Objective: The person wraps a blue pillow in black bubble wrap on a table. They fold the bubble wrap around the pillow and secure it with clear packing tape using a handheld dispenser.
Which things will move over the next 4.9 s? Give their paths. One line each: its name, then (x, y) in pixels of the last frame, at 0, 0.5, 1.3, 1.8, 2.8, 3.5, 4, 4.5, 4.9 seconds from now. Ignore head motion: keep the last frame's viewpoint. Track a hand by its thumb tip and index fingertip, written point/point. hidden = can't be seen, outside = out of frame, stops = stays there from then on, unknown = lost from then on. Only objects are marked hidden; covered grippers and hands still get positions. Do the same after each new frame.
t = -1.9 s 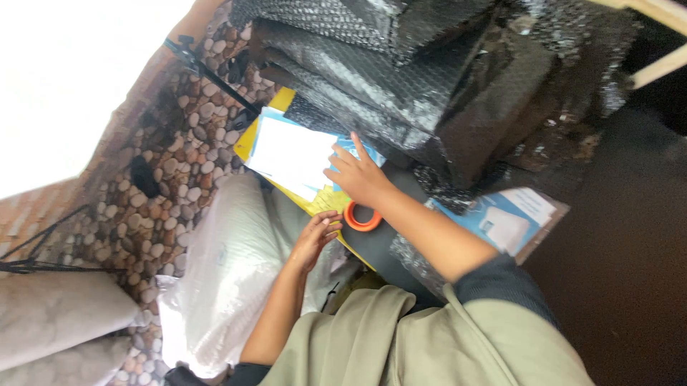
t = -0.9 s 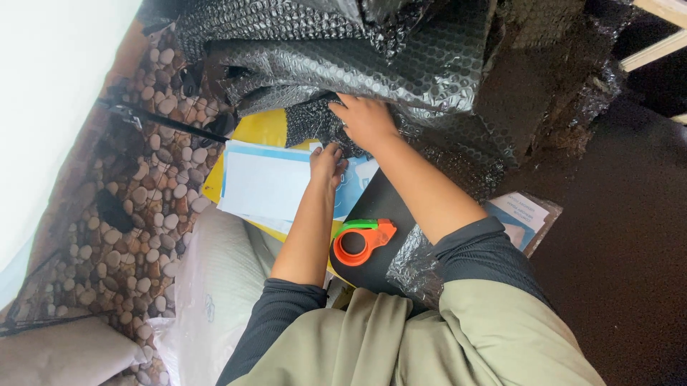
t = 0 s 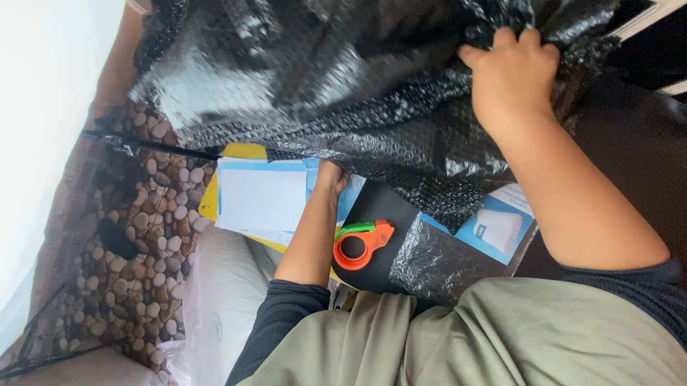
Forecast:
black bubble wrap sheet: (413, 172) (394, 155) (363, 128) (356, 127) (344, 129) (330, 187) (299, 244) (271, 295) (453, 315)
crumpled silvery-black bubble wrap sheet: (343, 70) (336, 79) (346, 61) (352, 59) (357, 63) (345, 60) (347, 71) (387, 77) (387, 77)
left hand: (344, 155)/(343, 153) (351, 144)/(358, 134) (353, 150)/(337, 133) (335, 134)/(346, 124) (349, 132)/(347, 128) (312, 245)/(309, 224) unknown
right hand: (491, 76)/(464, 55) (375, 171)/(324, 135) (377, 130)/(362, 87) (370, 142)/(364, 84) (374, 137)/(359, 91) (380, 109)/(367, 82) (372, 140)/(363, 86) (408, 319)/(352, 275) (628, 327)/(612, 320)

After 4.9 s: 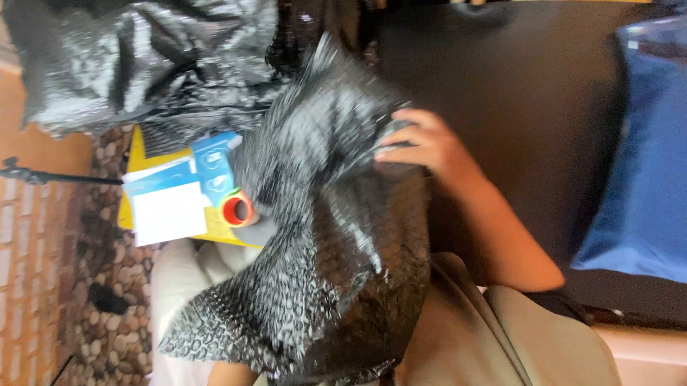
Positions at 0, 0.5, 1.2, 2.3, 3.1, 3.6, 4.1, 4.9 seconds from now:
black bubble wrap sheet: (327, 231) (481, 142) (472, 139) (494, 154) (482, 149) (438, 150) (316, 131) (415, 156)
left hand: (308, 279)/(312, 265) (319, 227)/(330, 227) (381, 236)/(333, 190) (424, 194)/(412, 180) (394, 241)/(385, 240) (257, 175)/(269, 162) (47, 173)/(18, 161) (311, 205)/(293, 182)
right hand: (395, 164)/(379, 162) (561, 181)/(531, 167) (510, 210)/(502, 179) (579, 250)/(608, 228) (444, 147)/(447, 118) (493, 227)/(530, 209) (538, 200)/(551, 191) (629, 87)/(625, 80)

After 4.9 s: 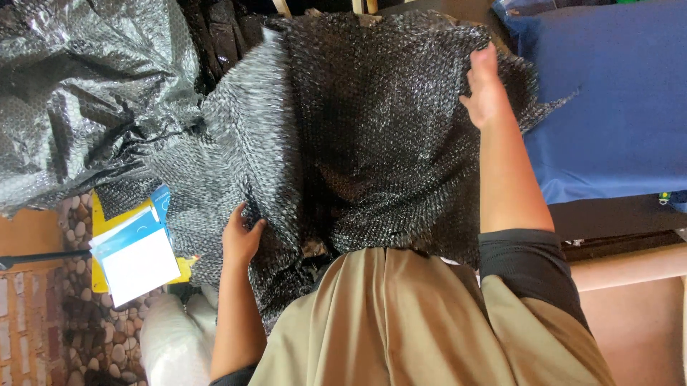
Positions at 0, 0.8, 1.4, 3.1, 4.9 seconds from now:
black bubble wrap sheet: (338, 150) (339, 148) (357, 133) (326, 159) (326, 159)
blue pillow: (612, 102) (612, 102) outside (638, 63) (493, 107)
left hand: (262, 221)/(241, 204) (249, 193)/(204, 171) (392, 208)/(366, 173) (449, 184)/(416, 152) (379, 158)/(353, 163)
right hand: (487, 47)/(491, 44) (412, 219)/(426, 180) (556, 143)/(566, 151) outside unknown

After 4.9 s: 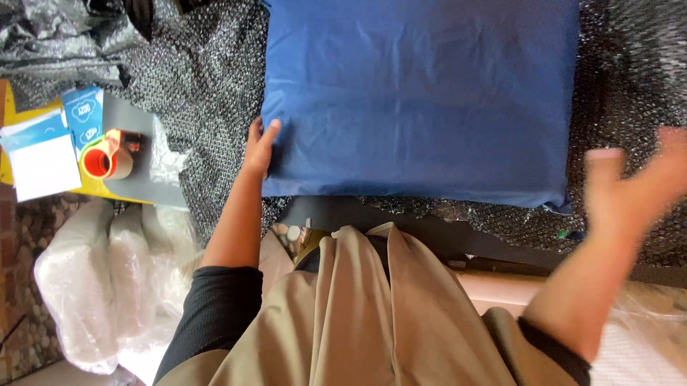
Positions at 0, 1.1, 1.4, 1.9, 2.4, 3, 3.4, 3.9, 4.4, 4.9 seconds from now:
black bubble wrap sheet: (220, 107) (200, 119) (195, 122) (123, 112) (123, 112) (178, 125) (186, 128) (195, 136) stops
blue pillow: (419, 96) (430, 99) (433, 103) (437, 107) (400, 98) (383, 113) (383, 113) (400, 119) (390, 106) (380, 109)
left hand: (278, 120)/(262, 118) (239, 201)/(240, 189) (252, 213)/(247, 216) (300, 162)/(292, 156) (240, 168)/(234, 157) (234, 224)/(230, 182) (234, 194)/(225, 172) (264, 208)/(254, 190) (247, 188)/(242, 180) (222, 193)/(225, 185)

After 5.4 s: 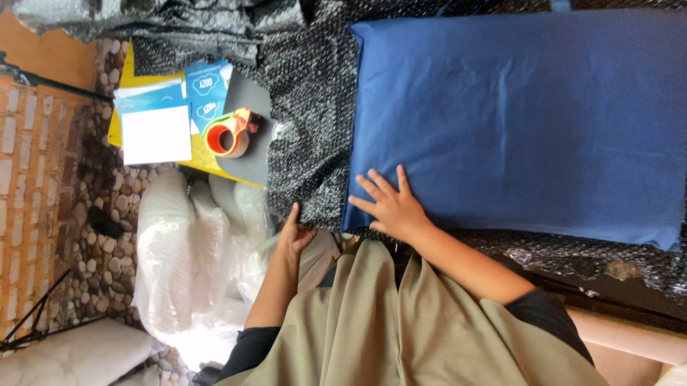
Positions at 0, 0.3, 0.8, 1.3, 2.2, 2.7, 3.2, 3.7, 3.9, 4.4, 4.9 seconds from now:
black bubble wrap sheet: (309, 129) (315, 133) (321, 133) (383, 136) (395, 166) (389, 166) (383, 164) (389, 141) (394, 144) (395, 139) (395, 118)
left hand: (296, 199)/(308, 206) (290, 210)/(292, 209) (309, 218)/(310, 219) (415, 240)/(417, 228) (355, 246)/(356, 227) (357, 261)/(348, 265) (359, 270)/(348, 262) (386, 279)/(399, 277) (379, 266)/(391, 263) (398, 69)/(387, 31) (416, 40)/(398, 8)
right hand: (375, 226)/(351, 199) (361, 209)/(352, 195) (400, 166)/(385, 162) (410, 163)/(418, 154) (432, 155)/(437, 152) (431, 152)/(435, 150) (426, 164)/(431, 157) (433, 164)/(426, 154) (432, 167)/(420, 162) (432, 172)/(423, 168) (435, 166)/(426, 163)

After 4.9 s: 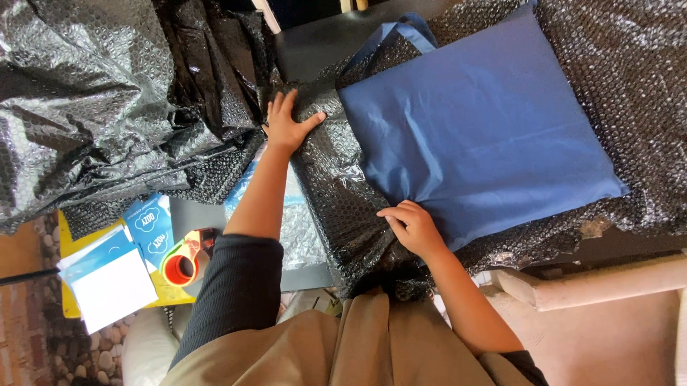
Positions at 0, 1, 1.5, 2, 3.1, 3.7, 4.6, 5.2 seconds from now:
black bubble wrap sheet: (338, 177) (336, 181) (341, 191) (677, 121) (658, 126) (651, 125) (472, 156) (433, 154)
blue pillow: (478, 129) (478, 129) (478, 129) (461, 136) (449, 138) (449, 138) (449, 138) hidden
left hand: (323, 115)/(297, 94) (409, 254)/(378, 206) (411, 242)/(375, 205) (435, 254)/(393, 215) (396, 242)/(365, 206) (401, 240)/(367, 204) (340, 205)/(352, 201) (352, 201)/(341, 203)
right hand: (388, 215)/(379, 216) (387, 227)/(371, 203) outside/(623, 305) (583, 161)/(586, 149) outside outside (425, 259)/(411, 231) (422, 290)/(407, 280)

